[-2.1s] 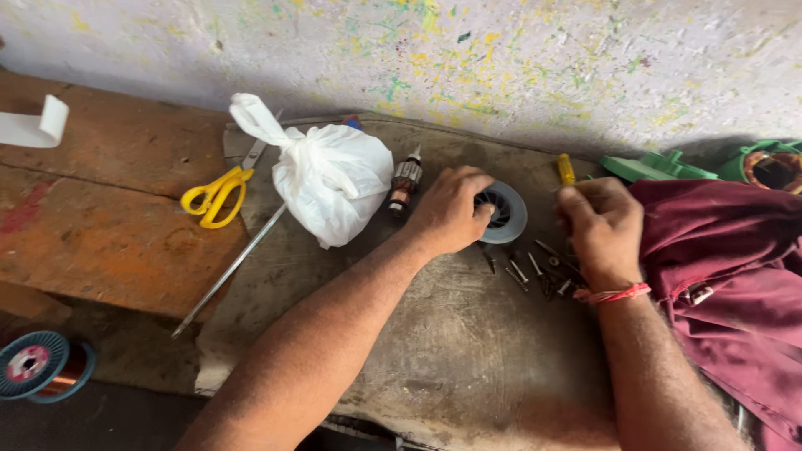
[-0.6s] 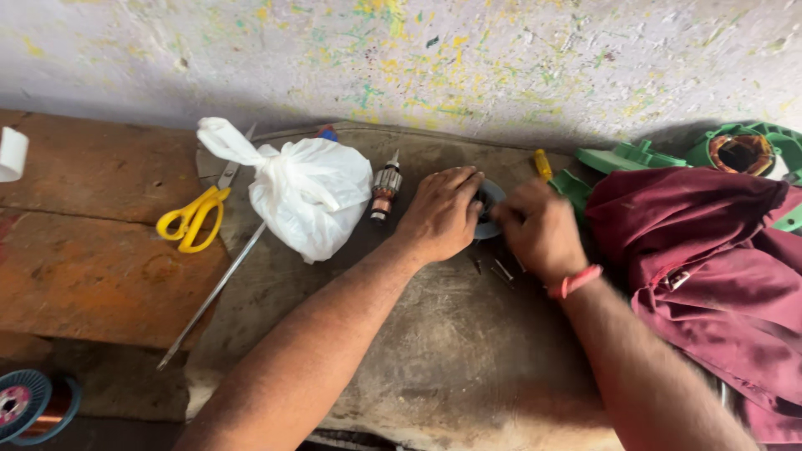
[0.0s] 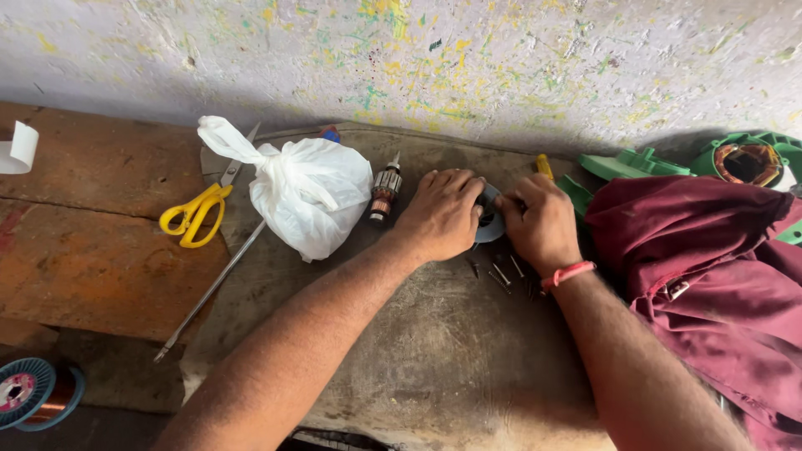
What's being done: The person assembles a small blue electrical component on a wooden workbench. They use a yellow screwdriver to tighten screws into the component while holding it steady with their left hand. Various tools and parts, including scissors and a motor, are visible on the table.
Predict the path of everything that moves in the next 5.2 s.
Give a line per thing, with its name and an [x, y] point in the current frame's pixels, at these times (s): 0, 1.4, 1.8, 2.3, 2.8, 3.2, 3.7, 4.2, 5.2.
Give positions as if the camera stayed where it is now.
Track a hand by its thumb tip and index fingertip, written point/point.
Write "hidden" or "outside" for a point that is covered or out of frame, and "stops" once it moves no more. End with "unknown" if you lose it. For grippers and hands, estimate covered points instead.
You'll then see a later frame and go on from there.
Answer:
folded red and green sandpaper strip: [518, 205] [512, 226] [565, 201] [531, 200] [520, 212] [513, 225] [518, 215] [522, 206] [524, 206]
right hand: [500, 198]/[511, 198] [498, 219]/[501, 221] [539, 193]/[548, 192] [508, 200]/[516, 189] [504, 207]/[513, 205] [497, 217]/[501, 217] [497, 211]/[502, 213] [510, 199]/[516, 201] [510, 199]/[518, 201]

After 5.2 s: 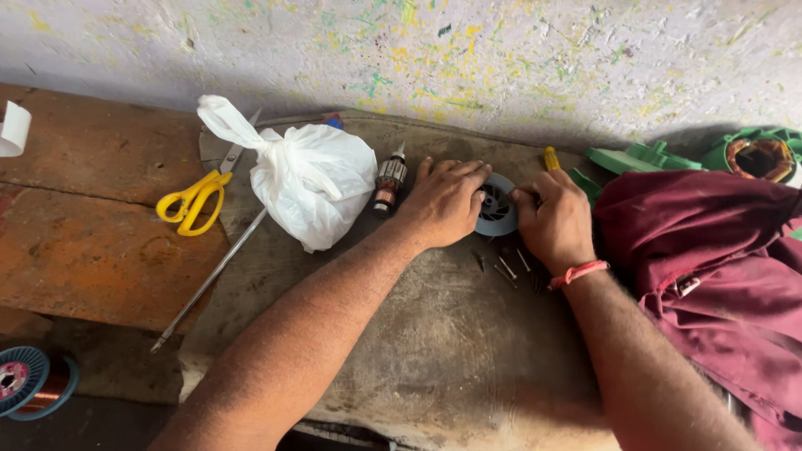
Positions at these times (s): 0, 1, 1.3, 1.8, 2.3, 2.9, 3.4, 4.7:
folded red and green sandpaper strip: [531, 198] [534, 201] [545, 200] [563, 197] [529, 195] [507, 226] hidden [524, 216]
left hand: [480, 196]/[484, 168] [480, 197]/[485, 167] [480, 197]/[483, 170] [469, 193]/[448, 170] [468, 186]/[476, 164] stops
right hand: [518, 191]/[525, 193] [518, 195]/[523, 193] [514, 198]/[520, 200] [542, 192]/[554, 184] [509, 191]/[512, 185] [493, 224]/[497, 221] [506, 198]/[513, 198] [509, 205]/[513, 206]

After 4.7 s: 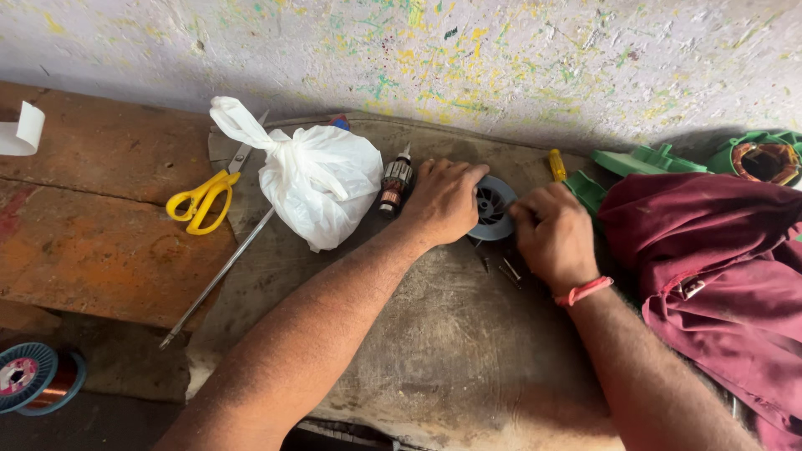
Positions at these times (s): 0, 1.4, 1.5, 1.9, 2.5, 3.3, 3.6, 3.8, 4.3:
blue-grey plastic fan impeller: [490, 207] [498, 192] [505, 178] [512, 177] [485, 185] [499, 175] [506, 174] [504, 173] [514, 169]
folded red and green sandpaper strip: [529, 217] [571, 188] [577, 191] [577, 195] [538, 205] [525, 215] [510, 210] [508, 211] [501, 225]
left hand: [472, 192]/[482, 166] [509, 199]/[484, 190] [515, 189]/[496, 175] [506, 172]/[489, 191] [487, 156]/[477, 132] [517, 138]/[519, 139] [530, 131]/[531, 140] [525, 130]/[527, 139] [531, 129]/[521, 135]
right hand: [514, 207]/[518, 208] [557, 186]/[557, 185] [561, 187]/[558, 187] [559, 187]/[558, 186] [519, 205]/[526, 192] [512, 221]/[511, 202] [507, 216]/[507, 201] [511, 222]/[503, 198] [500, 238]/[506, 227]

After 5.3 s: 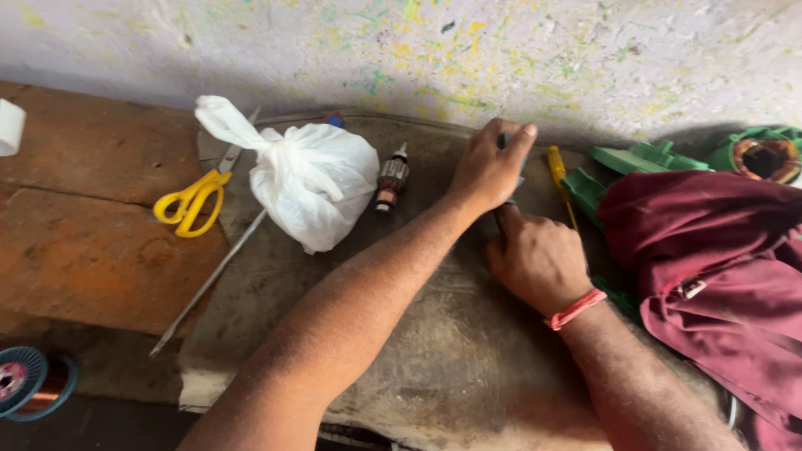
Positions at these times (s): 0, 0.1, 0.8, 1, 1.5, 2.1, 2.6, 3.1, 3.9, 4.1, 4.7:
blue-grey plastic fan impeller: [513, 172] [511, 174] [514, 171] [511, 173] [512, 176] [510, 175] [505, 172] [507, 174] [488, 172] stops
folded red and green sandpaper strip: [500, 224] [496, 227] [501, 226] [503, 231] [499, 235] [500, 236] [494, 227] [500, 234] [504, 247] stops
left hand: [529, 131]/[520, 136] [529, 133]/[519, 137] [526, 132]/[518, 136] [524, 132]/[518, 138] [528, 134]/[522, 142] [527, 136]/[521, 142] [518, 131]/[508, 132] [522, 132]/[517, 138] [498, 120]/[501, 130] stops
right hand: [491, 238]/[506, 224] [489, 245]/[504, 226] [492, 243]/[505, 226] [498, 245]/[505, 225] [491, 249]/[499, 231] [487, 247]/[493, 227] [489, 243]/[502, 228] [488, 240]/[493, 222] [544, 239]/[528, 202] [566, 214]/[578, 205] [574, 209]/[580, 181]

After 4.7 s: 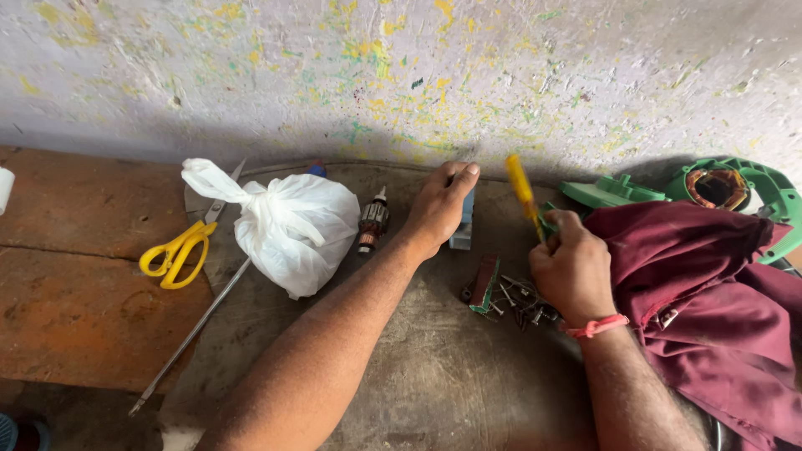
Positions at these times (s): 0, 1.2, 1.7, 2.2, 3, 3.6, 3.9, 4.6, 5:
yellow-handled screwdriver: [529, 204] [555, 250] [555, 249] [561, 249] [560, 254] [553, 262] [552, 266] [523, 286] [525, 290]
left hand: [472, 169]/[476, 175] [479, 171]/[480, 178] [482, 172]/[484, 176] [483, 174]/[482, 177] [485, 174]/[485, 176] [484, 173]/[484, 179] [483, 172]/[484, 177] [482, 175]/[486, 178] [485, 180]/[485, 182]
right hand: [546, 243]/[550, 216] [497, 242]/[500, 236] [497, 242]/[498, 241] [503, 237]/[505, 239] [499, 246]/[501, 248] [499, 245]/[503, 242] [496, 248]/[500, 243] [491, 267]/[493, 257] [492, 273]/[493, 263]

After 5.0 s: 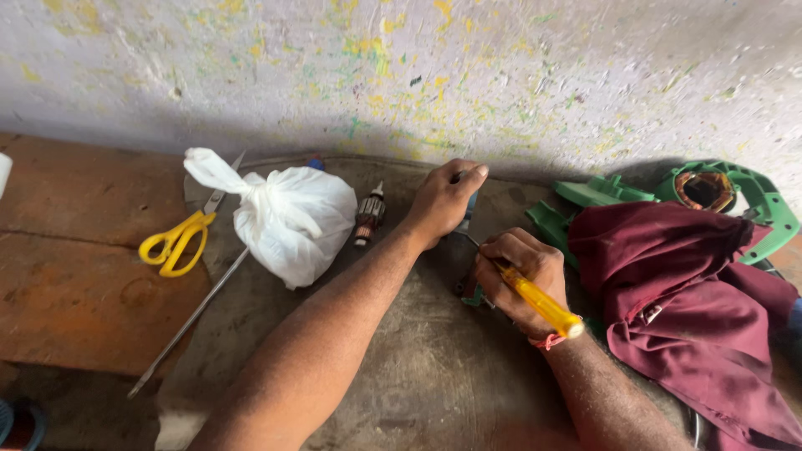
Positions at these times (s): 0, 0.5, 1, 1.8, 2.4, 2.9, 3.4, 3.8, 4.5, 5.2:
yellow-handled screwdriver: [516, 281] [519, 279] [525, 281] [536, 262] [538, 260] [548, 258] [528, 264] [534, 261] [533, 211] [489, 236]
right hand: [485, 264]/[486, 254] [483, 259]/[487, 251] [488, 254]/[497, 249] [485, 254]/[486, 247] [483, 254]/[485, 247] [496, 254]/[498, 248] [480, 246]/[484, 244] [479, 249]/[483, 247] [525, 236]/[551, 210] [480, 266]/[495, 261]

